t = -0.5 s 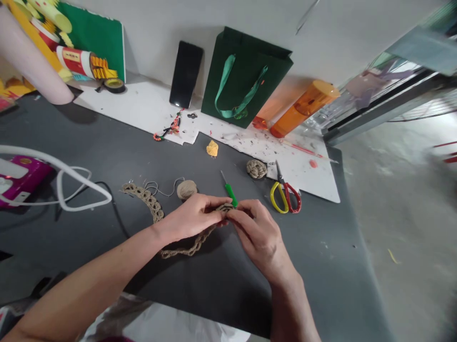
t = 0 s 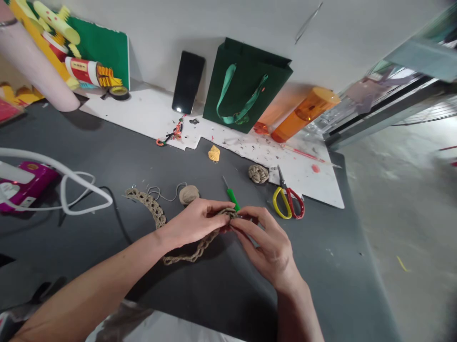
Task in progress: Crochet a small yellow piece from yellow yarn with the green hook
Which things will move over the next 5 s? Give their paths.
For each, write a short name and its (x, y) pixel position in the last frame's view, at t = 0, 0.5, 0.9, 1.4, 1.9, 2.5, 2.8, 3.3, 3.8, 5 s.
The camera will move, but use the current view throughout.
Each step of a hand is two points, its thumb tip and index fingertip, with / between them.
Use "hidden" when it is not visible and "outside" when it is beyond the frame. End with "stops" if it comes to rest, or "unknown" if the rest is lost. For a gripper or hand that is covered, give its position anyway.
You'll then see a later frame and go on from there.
crocheted tan twine strip: (220, 224) (225, 222) (229, 222) (235, 215) (234, 217) (237, 213) (237, 212) (237, 214) (237, 215) (208, 188)
left hand: (229, 217)/(240, 207) (226, 222)/(236, 195) (234, 214)/(244, 212) (237, 213)/(246, 205) (230, 210)/(243, 208) (237, 217)/(246, 208) (232, 216)/(242, 201) (232, 214)/(245, 205) (231, 216)/(241, 201) (210, 186)/(219, 176)
right hand: (238, 224)/(229, 224) (235, 222)/(225, 217) (239, 218)/(235, 216) (240, 214)/(241, 217) (240, 215)/(239, 214) (242, 214)/(244, 214) (241, 213)/(243, 216) (239, 213)/(243, 211) (239, 213)/(242, 211) (213, 186)/(216, 187)

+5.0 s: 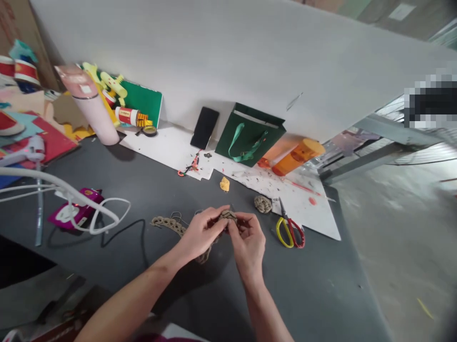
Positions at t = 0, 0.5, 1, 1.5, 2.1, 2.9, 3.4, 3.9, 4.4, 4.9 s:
crocheted tan twine strip: (226, 219) (195, 216) (190, 206) (196, 197) (206, 190) (198, 190) (201, 192) (205, 191) (209, 188) (206, 191)
left hand: (228, 218)/(234, 208) (198, 206)/(207, 199) (193, 202)/(196, 189) (199, 186)/(201, 180) (205, 185)/(210, 189) (199, 191)/(199, 176) (202, 195)/(205, 181) unknown
right hand: (230, 217)/(231, 218) (204, 208)/(197, 203) (197, 198)/(195, 198) (206, 189)/(203, 187) (213, 186)/(213, 186) (203, 187)/(207, 190) (204, 192)/(204, 188) (216, 187)/(213, 184) (218, 188)/(214, 184) (213, 191)/(210, 187)

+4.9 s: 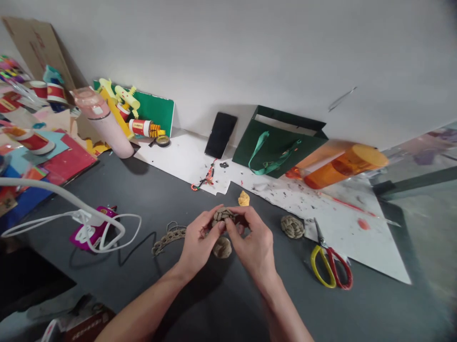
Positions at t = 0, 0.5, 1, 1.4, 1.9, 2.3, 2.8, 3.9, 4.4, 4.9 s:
left hand: (223, 221)/(225, 207) (219, 217)/(226, 212) (223, 222)/(223, 205) (217, 215)/(223, 208) (227, 222)/(228, 212) (223, 216)/(228, 226) (224, 222)/(227, 209) (215, 221)/(218, 203) (215, 214)/(226, 211) (221, 223)/(225, 215)

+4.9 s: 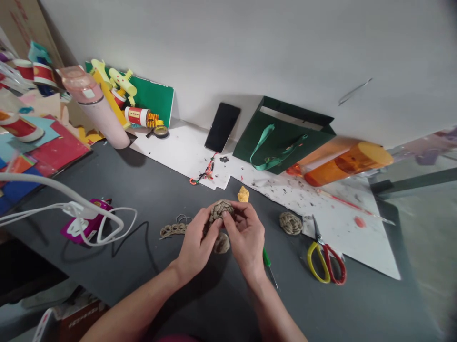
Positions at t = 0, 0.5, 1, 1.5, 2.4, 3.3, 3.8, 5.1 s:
left hand: (220, 219)/(224, 210) (215, 217)/(222, 210) (215, 218)/(219, 223) (215, 219)/(220, 221) (212, 215)/(224, 221) (215, 218)/(222, 216) (215, 222)/(218, 221) (212, 218)/(215, 229)

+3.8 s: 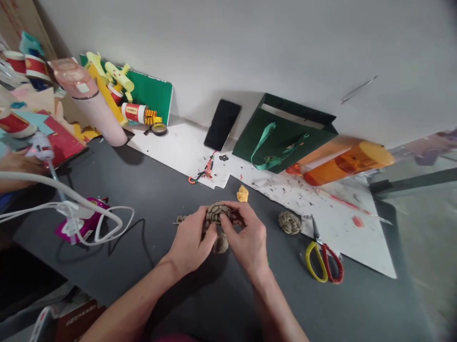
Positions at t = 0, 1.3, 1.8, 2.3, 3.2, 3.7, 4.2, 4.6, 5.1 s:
left hand: (214, 222)/(217, 220) (211, 218)/(214, 229) (209, 215)/(211, 232) (213, 220)/(217, 226) (208, 222)/(209, 230) (210, 221)/(213, 233) (209, 226)/(208, 232) (217, 221)/(221, 213) (209, 217)/(213, 227)
right hand: (225, 215)/(220, 206) (225, 215)/(218, 204) (224, 213)/(219, 203) (222, 212)/(219, 204) (226, 219)/(216, 206) (225, 216)/(217, 206) (223, 221)/(210, 205) (229, 215)/(222, 203) (225, 218)/(216, 207)

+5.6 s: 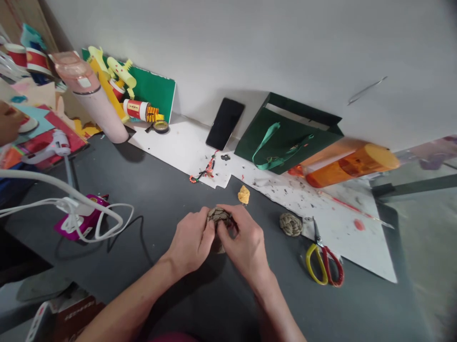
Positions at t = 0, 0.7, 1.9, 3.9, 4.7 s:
crocheted tan twine strip: (221, 218) (224, 216) (221, 213) (256, 259) (332, 296)
left hand: (210, 219)/(211, 229) (210, 220)/(219, 217) unknown
right hand: (225, 220)/(216, 210) (227, 217)/(221, 208) (222, 214)/(219, 203) outside (339, 299)/(326, 279)

